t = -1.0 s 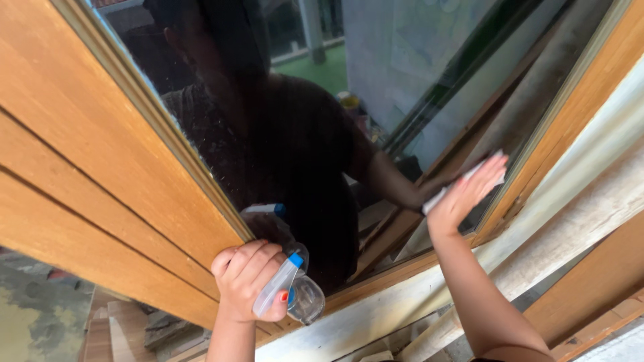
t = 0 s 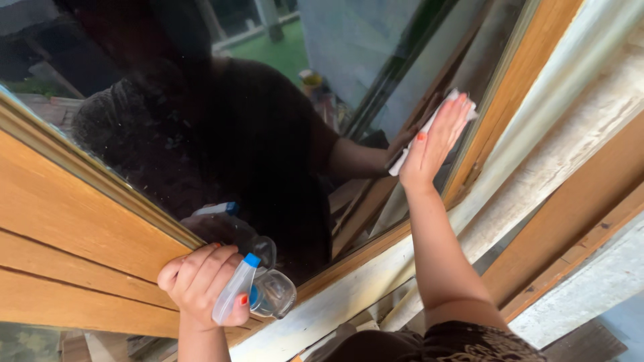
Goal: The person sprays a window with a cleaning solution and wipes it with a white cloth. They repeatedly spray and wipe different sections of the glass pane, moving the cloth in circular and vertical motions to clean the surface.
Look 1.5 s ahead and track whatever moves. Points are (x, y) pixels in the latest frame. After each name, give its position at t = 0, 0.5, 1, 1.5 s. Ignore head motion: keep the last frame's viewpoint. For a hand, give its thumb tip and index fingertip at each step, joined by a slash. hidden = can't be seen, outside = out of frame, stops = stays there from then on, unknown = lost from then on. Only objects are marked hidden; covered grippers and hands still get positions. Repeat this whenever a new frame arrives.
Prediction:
white cloth: (428, 129) (343, 245) (444, 73) (406, 148)
right hand: (426, 133)/(455, 100) (345, 241)/(368, 224) (436, 76)/(481, 32) (390, 156)/(397, 126)

